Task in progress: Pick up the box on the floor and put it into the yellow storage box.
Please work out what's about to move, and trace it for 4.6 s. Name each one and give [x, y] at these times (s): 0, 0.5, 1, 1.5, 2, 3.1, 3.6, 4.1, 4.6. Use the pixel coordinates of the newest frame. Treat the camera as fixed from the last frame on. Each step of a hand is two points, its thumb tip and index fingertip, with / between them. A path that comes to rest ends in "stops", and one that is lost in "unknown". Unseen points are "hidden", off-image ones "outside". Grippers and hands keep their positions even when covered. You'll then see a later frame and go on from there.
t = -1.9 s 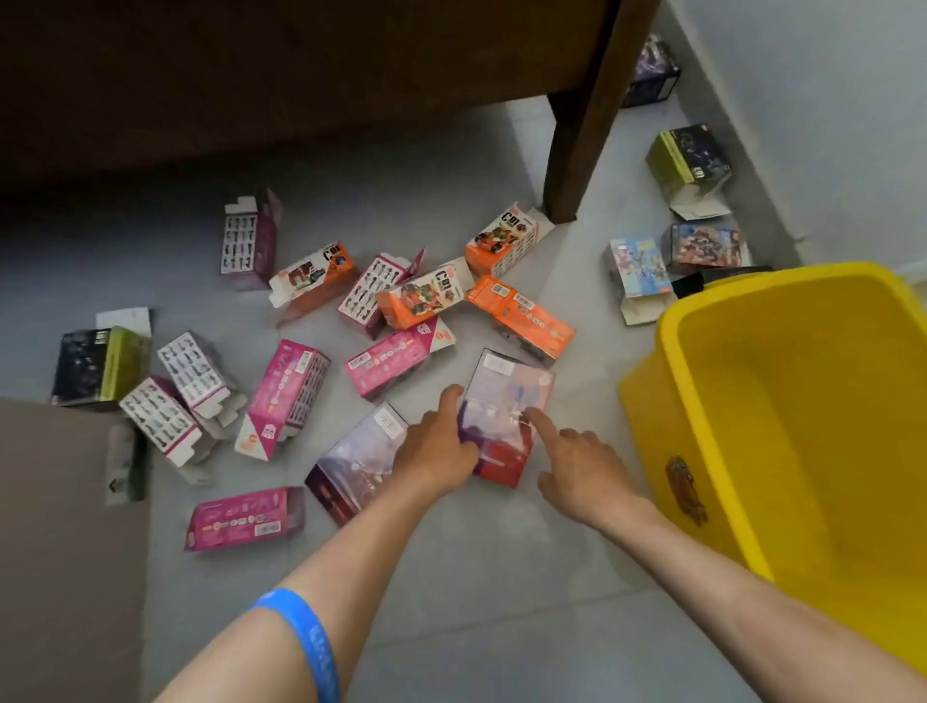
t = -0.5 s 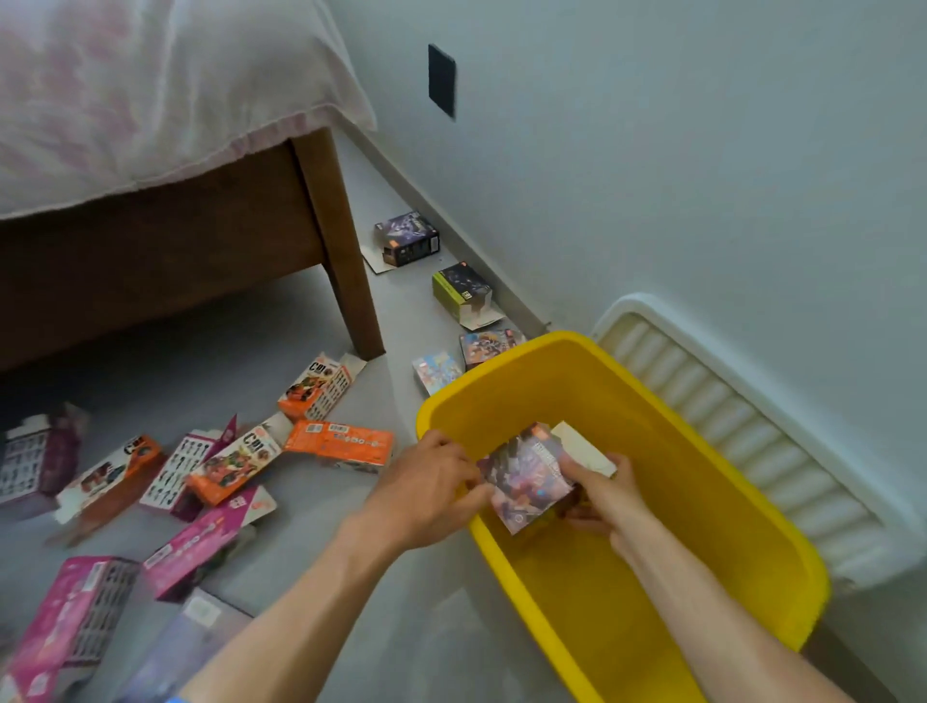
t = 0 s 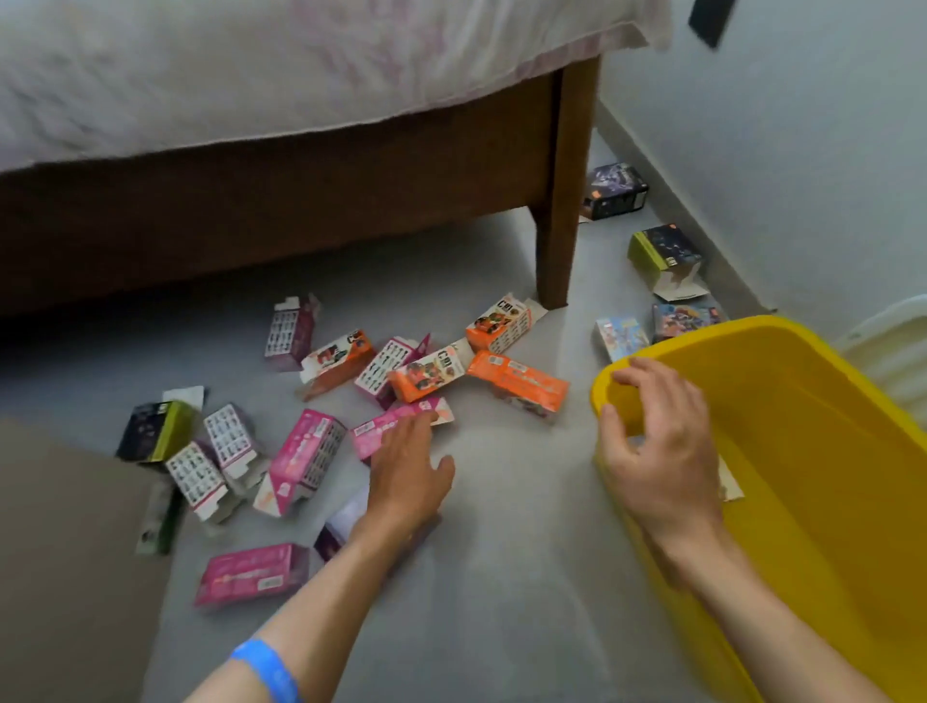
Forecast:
purple robot toy box: [355, 525] [394, 494] [490, 388] [798, 429] [695, 542] [712, 542] stops
pink toy car box: [398, 426] [398, 426] [408, 440] [539, 343] [717, 406] [735, 446] [721, 438] [727, 444] [727, 444]
pink toy car box: [200, 481] [200, 481] [200, 481] [200, 481] [200, 481] [200, 481] [200, 481] [200, 481] [174, 464]
left hand: [448, 472]/[425, 423] [396, 473]/[403, 459] [409, 477]/[386, 448] [540, 393]/[545, 348] [722, 453]/[703, 395] [704, 473]/[664, 488] [690, 471]/[650, 488] [411, 446]/[406, 412] [237, 449]/[197, 429]
right hand: [590, 415]/[594, 386] [434, 526]/[393, 461] [506, 387]/[542, 350] [870, 422]/[914, 434] [744, 570]/[754, 557] [739, 475]/[761, 435] [728, 477]/[736, 447] [464, 404]/[456, 397] [350, 465]/[344, 453]

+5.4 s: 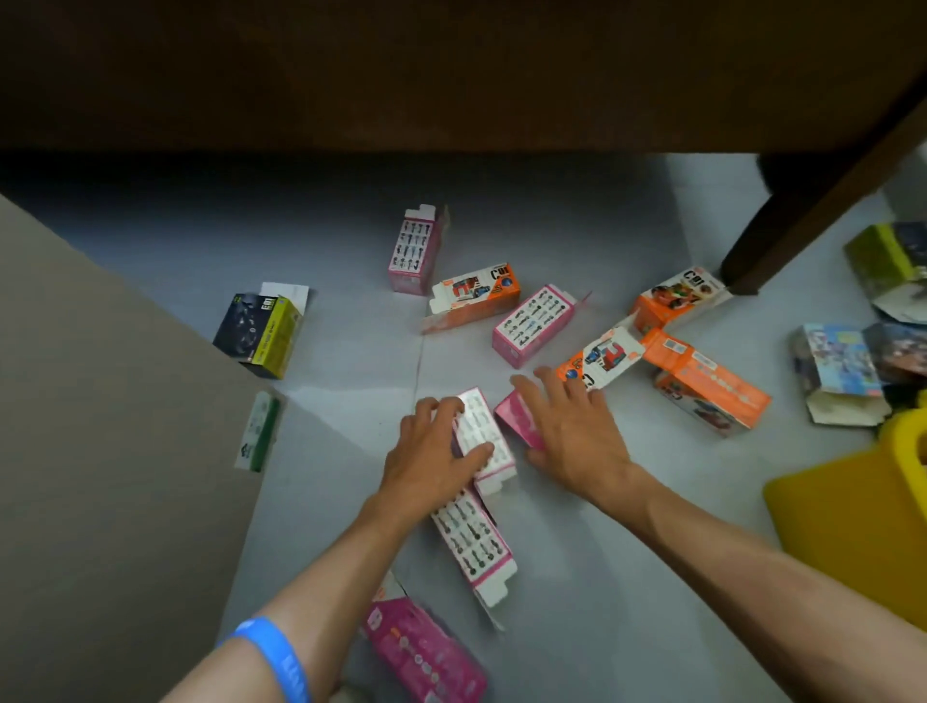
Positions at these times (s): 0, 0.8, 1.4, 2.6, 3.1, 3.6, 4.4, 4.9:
pink toy car box: [521, 417] outside outside outside outside stops
pink toy car box: [481, 438] [794, 306] outside outside outside outside [738, 417] [479, 467]
left hand: [483, 443]/[466, 395] outside/[873, 337] outside outside outside outside [825, 433]/[787, 365] [327, 369]/[294, 326]
right hand: [533, 454]/[529, 382] outside outside outside outside outside [866, 417]/[905, 432] [504, 426]/[536, 424]

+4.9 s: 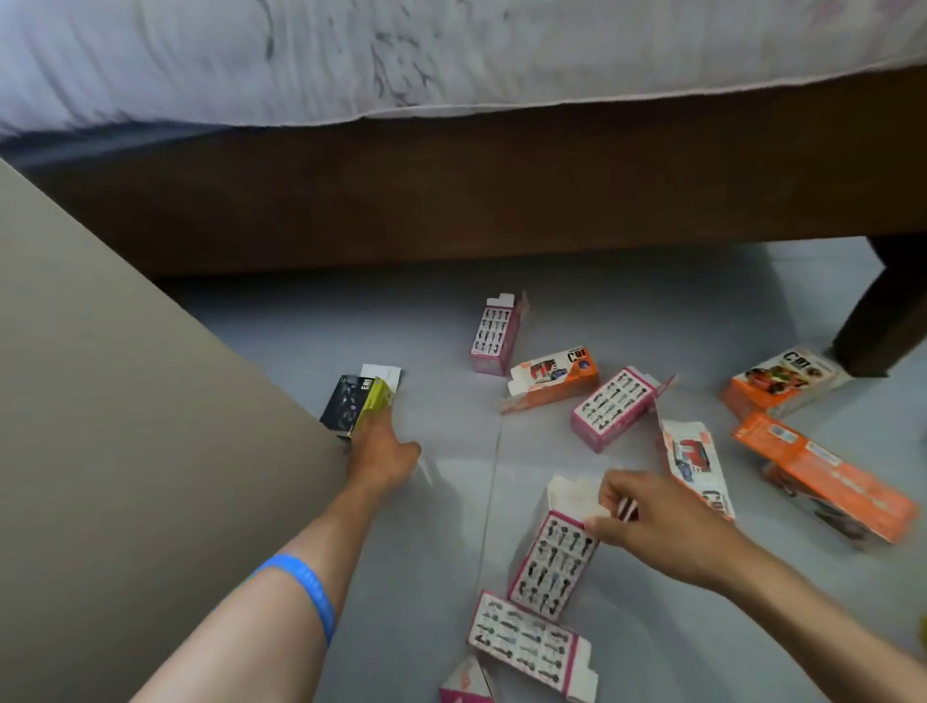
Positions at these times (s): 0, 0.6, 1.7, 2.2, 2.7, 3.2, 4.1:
pink toy car box: [556, 558] [576, 586] hidden hidden outside outside outside
black and lime toy box: [356, 404] [432, 417] hidden outside outside stops
left hand: [413, 445]/[387, 404] [449, 446]/[419, 402] outside outside outside outside [582, 578]/[594, 543]
right hand: [580, 517]/[614, 518] [575, 531]/[643, 540] unknown

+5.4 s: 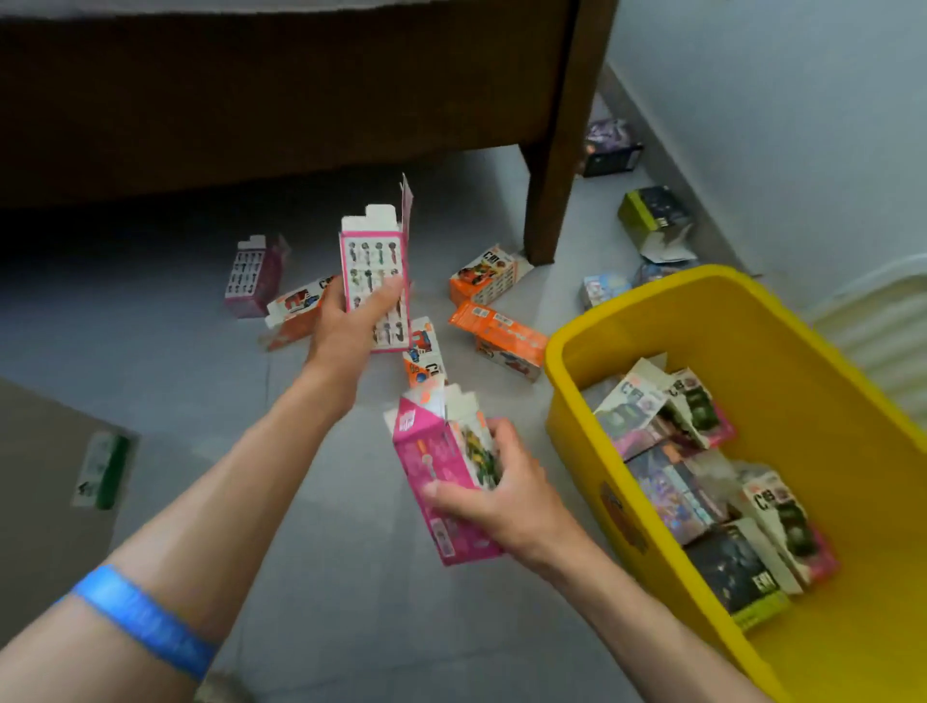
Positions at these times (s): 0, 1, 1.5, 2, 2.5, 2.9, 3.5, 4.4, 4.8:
pink toy car box: [375, 286] [691, 432] [666, 423] [655, 413] [641, 423] [629, 431] stops
pink toy car box: [448, 473] [789, 444] [697, 491] [639, 474] [653, 485] [667, 473] stops
orange and white toy truck box: [423, 352] [423, 352] [423, 352] [423, 352] [423, 352] [426, 347] [388, 370] [740, 355] [662, 498]
orange C01 toy box: [501, 338] [501, 338] [501, 338] [501, 338] [501, 338] [501, 338] [495, 348] [819, 420] [742, 526]
left hand: [400, 288]/[385, 280] [684, 478]/[654, 405] [622, 433]/[627, 400] [620, 460]/[628, 445] [687, 415]/[695, 411] [456, 359]/[431, 327] [384, 385]/[355, 366] [846, 423]/[811, 337] [744, 539]/[729, 471]
right hand: [425, 496]/[462, 445] [785, 422]/[776, 432] [695, 447]/[739, 467] [657, 450]/[662, 474] [685, 443]/[722, 470] [517, 348]/[521, 326] [473, 343]/[495, 329] outside/[878, 362] [833, 508]/[867, 485]

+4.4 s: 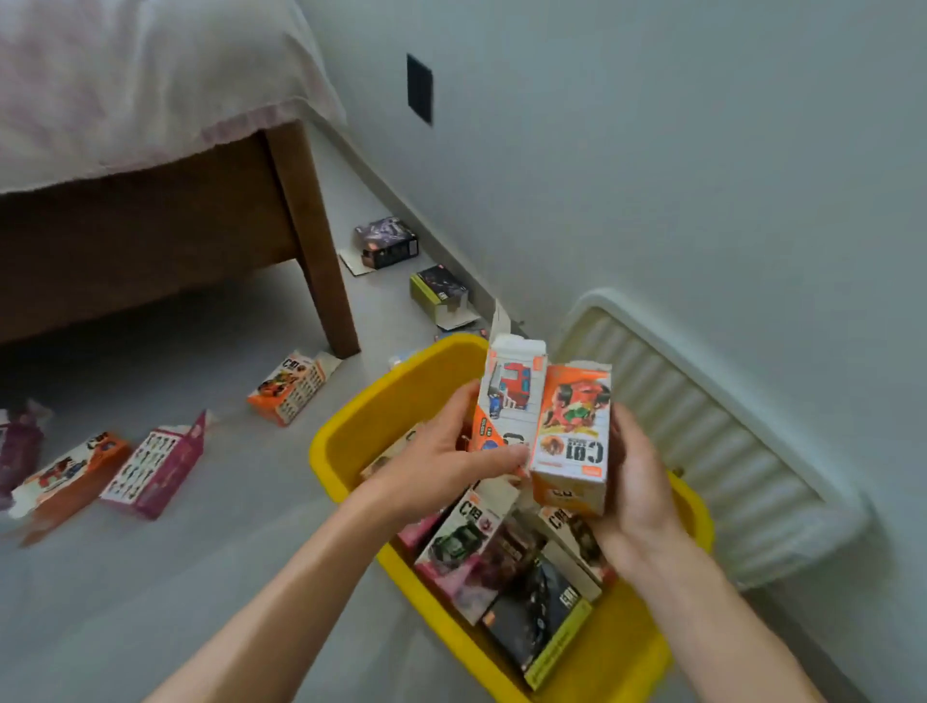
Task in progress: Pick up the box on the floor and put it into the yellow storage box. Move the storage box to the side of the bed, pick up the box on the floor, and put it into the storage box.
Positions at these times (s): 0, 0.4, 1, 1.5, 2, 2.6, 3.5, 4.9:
orange and white toy truck box: [508, 397] [517, 541] [505, 576] [495, 576] [344, 628] stops
orange C01 toy box: [572, 433] [580, 542] [553, 600] [539, 631] [408, 611] stops
yellow storage box: [510, 522] [510, 522] [510, 522] [510, 522] [518, 512] [342, 574] [234, 574] [234, 574]
black and lime toy box: hidden [507, 364] [507, 364] [507, 364] [507, 364] [507, 364] [507, 364] [489, 388]
left hand: [525, 451]/[502, 385] [525, 567]/[515, 504] [511, 619]/[528, 536] [477, 563]/[487, 544] [367, 493]/[360, 489] [231, 484]/[214, 482] [39, 496]/[45, 454] [366, 398]/[382, 374]
right hand: [605, 391]/[543, 393] [568, 514]/[599, 480] [565, 539]/[575, 508] [546, 566]/[555, 545] [372, 426]/[377, 416] [318, 422]/[301, 416] [152, 457]/[117, 440] [500, 397]/[485, 350]

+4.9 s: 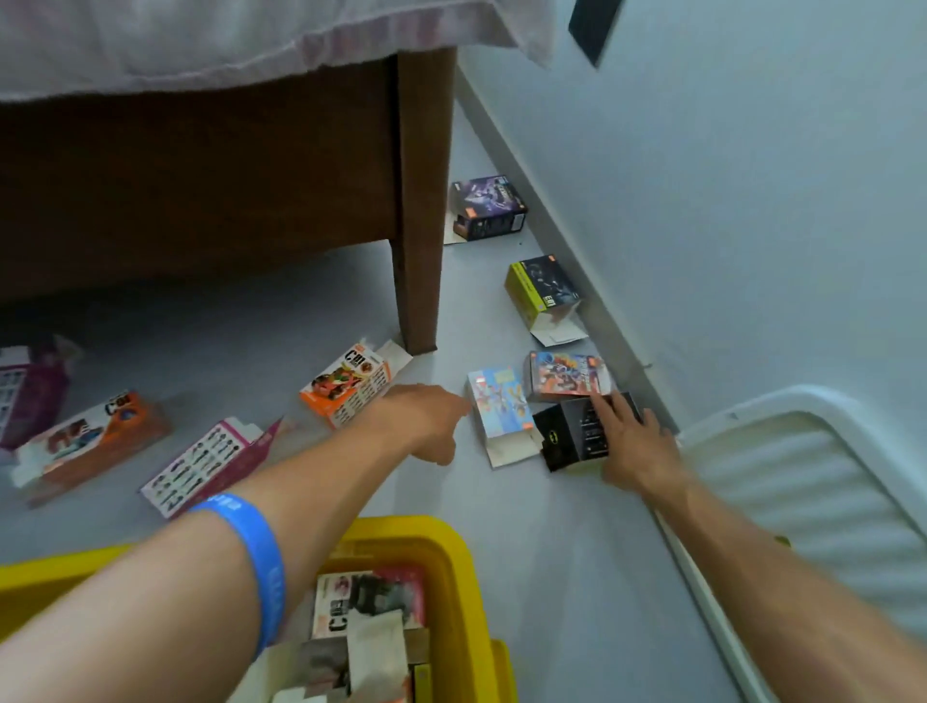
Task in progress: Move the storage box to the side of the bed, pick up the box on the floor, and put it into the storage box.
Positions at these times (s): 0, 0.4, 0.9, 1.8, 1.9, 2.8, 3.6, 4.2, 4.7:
light blue toy box: [501, 407] [501, 407] [426, 405] outside outside outside [279, 683] [285, 648] [261, 657]
black and lime toy box: [582, 431] [509, 467] [501, 463] [279, 460] [242, 561] [157, 680] [130, 629] [153, 666] outside
left hand: [445, 439]/[466, 403] [458, 441]/[508, 409] [421, 433]/[412, 369] outside/[75, 702] outside outside outside/[274, 609] [168, 691]/[234, 603] [172, 674]/[186, 633]
right hand: [606, 463]/[597, 393] [534, 508]/[550, 445] [508, 497]/[543, 457] [247, 550]/[214, 488] [225, 618]/[184, 550] [150, 683]/[167, 609] outside/[300, 602] [346, 636]/[309, 600] [261, 595]/[289, 587]

